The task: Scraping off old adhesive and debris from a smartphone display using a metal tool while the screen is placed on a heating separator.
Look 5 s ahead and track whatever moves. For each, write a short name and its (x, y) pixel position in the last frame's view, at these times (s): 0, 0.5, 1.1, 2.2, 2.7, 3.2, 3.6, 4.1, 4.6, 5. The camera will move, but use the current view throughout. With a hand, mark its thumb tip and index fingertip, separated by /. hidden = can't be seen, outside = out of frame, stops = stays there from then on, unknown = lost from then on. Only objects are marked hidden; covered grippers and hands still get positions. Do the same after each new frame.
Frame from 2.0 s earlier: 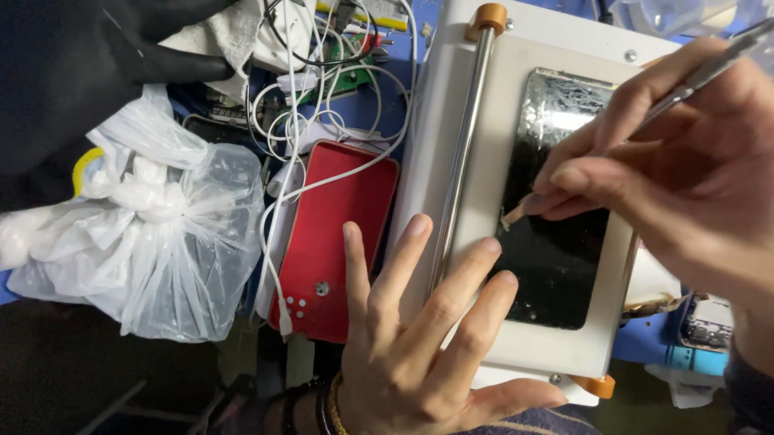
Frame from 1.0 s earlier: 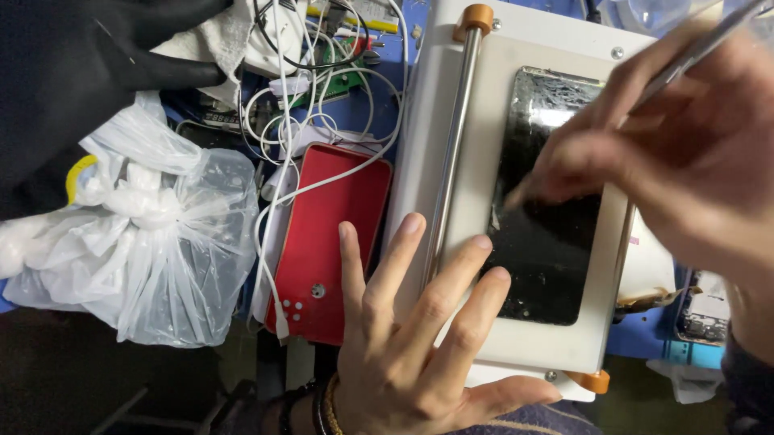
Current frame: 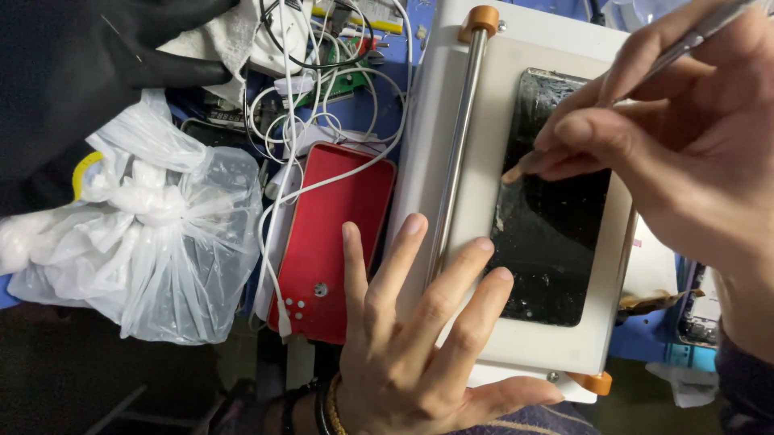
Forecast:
metal scraping tool: (641, 79) (635, 100) (636, 98) (629, 107) (632, 114) (635, 114) (642, 106) (634, 116) (639, 120) (641, 90)
right hand: (576, 125)/(601, 103) (577, 127)/(604, 109) (568, 136)/(596, 115) (571, 130)/(597, 131) (567, 136)/(603, 111) (568, 152)/(596, 131) (578, 138)/(615, 105) (579, 137)/(601, 139) (582, 143)/(617, 114) (574, 141)/(602, 109)

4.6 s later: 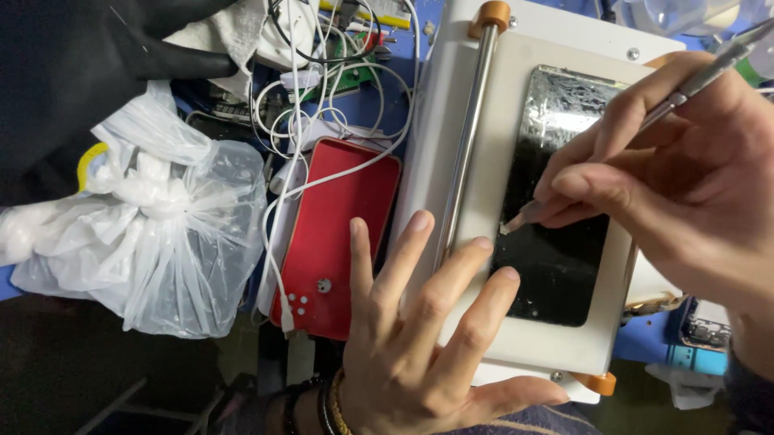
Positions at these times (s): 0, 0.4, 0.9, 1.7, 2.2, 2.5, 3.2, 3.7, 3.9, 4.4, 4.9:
metal scraping tool: (645, 122) (648, 93) (642, 107) (643, 120) (655, 98) (634, 129) (627, 121) (651, 92) (657, 89) (629, 117) (623, 123)
right hand: (587, 144)/(623, 116) (580, 142)/(609, 111) (577, 135)/(608, 124) (574, 158)/(609, 150) (581, 154)/(610, 135) (568, 167)/(602, 143) (572, 142)/(601, 128) (577, 129)/(602, 129) (576, 148)/(599, 134) (564, 159)/(595, 134) (564, 157)/(602, 127)

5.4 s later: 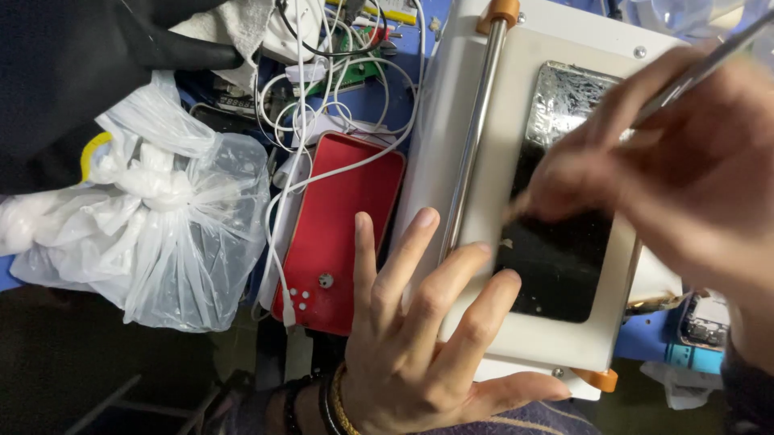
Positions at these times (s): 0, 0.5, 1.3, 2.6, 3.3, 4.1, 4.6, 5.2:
metal scraping tool: (642, 114) (645, 126) (655, 117) (733, 106) (699, 141) outside outside outside
left hand: (566, 397)/(503, 277) (565, 397)/(502, 276) (565, 401)/(500, 279) (584, 402)/(512, 291) (548, 392)/(493, 286) (553, 310)/(578, 284) (540, 297)/(559, 284) outside
right hand: (572, 155)/(594, 140) (585, 155)/(610, 139) (599, 138)/(607, 138) (617, 170)/(650, 139) (616, 227)/(630, 198) outside outside outside

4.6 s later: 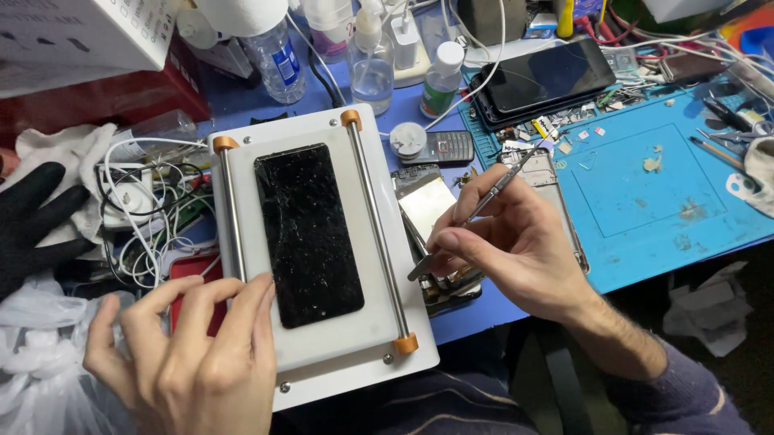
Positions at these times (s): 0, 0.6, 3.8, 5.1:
metal scraping tool: (479, 208) (478, 288) hidden (289, 154)
left hand: (263, 294)/(256, 281) (424, 355)/(411, 347) (362, 356)/(309, 270) (346, 344)/(308, 279)
right hand: (452, 234)/(467, 216) (463, 301)/(448, 297) unknown

